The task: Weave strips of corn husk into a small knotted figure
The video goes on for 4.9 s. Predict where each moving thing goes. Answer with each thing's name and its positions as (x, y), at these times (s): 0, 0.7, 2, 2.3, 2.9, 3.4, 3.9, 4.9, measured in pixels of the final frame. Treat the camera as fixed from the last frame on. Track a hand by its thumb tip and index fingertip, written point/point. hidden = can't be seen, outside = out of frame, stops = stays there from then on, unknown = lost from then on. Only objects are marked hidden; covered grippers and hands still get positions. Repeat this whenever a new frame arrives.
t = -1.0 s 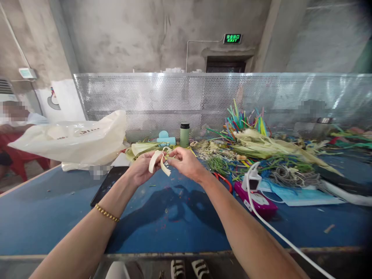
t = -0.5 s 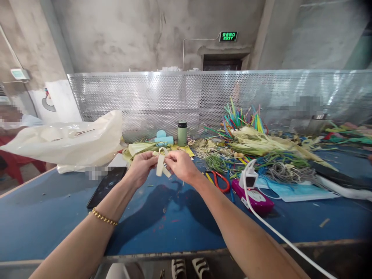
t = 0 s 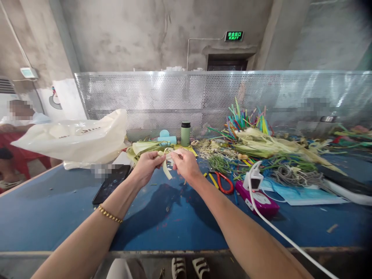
left hand: (169, 157)/(163, 163) (162, 157)/(157, 162) (168, 162)/(164, 165) (166, 162)/(162, 166) (168, 163)/(166, 166) (169, 163)/(166, 167) (172, 162)/(167, 168) (170, 165)/(166, 167)
right hand: (173, 153)/(172, 161) (168, 163)/(167, 166) (169, 157)/(168, 158) (166, 158)/(166, 162) (166, 165)/(167, 166) (167, 160)/(170, 165) (170, 158)/(172, 161) (173, 158)/(167, 159)

